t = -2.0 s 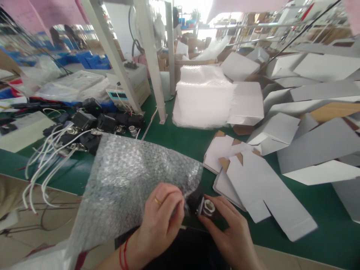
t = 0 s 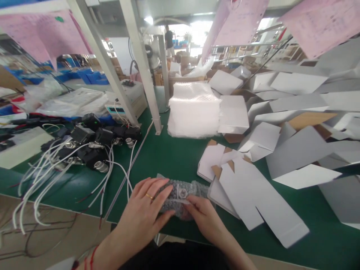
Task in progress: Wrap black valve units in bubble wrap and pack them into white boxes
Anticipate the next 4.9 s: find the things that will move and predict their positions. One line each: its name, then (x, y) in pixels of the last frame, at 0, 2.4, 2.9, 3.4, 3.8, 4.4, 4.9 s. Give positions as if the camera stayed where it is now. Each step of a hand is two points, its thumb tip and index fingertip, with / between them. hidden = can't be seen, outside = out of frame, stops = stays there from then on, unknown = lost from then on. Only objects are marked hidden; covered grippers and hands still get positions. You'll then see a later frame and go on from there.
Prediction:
black valve unit: (177, 200) (257, 204) (256, 201) (212, 157) (194, 143) (187, 144) (189, 139)
clear bubble wrap bag: (177, 198) (255, 199) (258, 196) (212, 152) (193, 139) (186, 141) (189, 138)
small white cardboard box: hidden (177, 153) (184, 151) (182, 147) (181, 148) (178, 146) (178, 146)
left hand: (167, 204)/(172, 188) (174, 175)/(174, 165) (179, 166)/(180, 171) (193, 165)/(203, 160) (192, 169)/(193, 167) (193, 167)/(195, 163) (193, 167)/(192, 166)
right hand: (186, 201)/(185, 214) (227, 211)/(241, 201) (236, 200)/(247, 188) (195, 161)/(230, 132) (190, 149)/(203, 126) (191, 151)/(194, 129) (193, 149)/(196, 124)

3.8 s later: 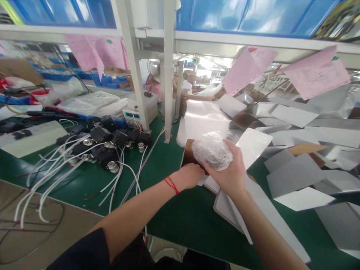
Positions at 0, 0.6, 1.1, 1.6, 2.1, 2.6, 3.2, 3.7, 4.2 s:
black valve unit: (214, 154) (205, 154) (207, 150) (199, 154) (191, 158) (198, 158) (197, 160) hidden hidden
clear bubble wrap bag: (213, 151) (205, 152) (206, 149) (199, 152) (191, 157) (198, 156) (195, 159) hidden hidden
small white cardboard box: (191, 157) (188, 155) (189, 155) (191, 160) (193, 160) (196, 159) (196, 157) (196, 164) (195, 166)
left hand: (200, 179)/(201, 177) (201, 177)/(203, 173) (201, 177)/(200, 176) (190, 170)/(184, 152) (189, 173)/(186, 152) (194, 168)/(196, 160) (183, 163)/(184, 152) (186, 164)/(187, 168) (192, 172)/(195, 155)
right hand: (207, 159)/(222, 140) (206, 161)/(212, 142) (207, 159)/(213, 138) (204, 162)/(198, 144) (197, 167)/(190, 151) (205, 161)/(204, 162) (214, 151)/(210, 148) (200, 170)/(193, 159) (196, 171)/(194, 155)

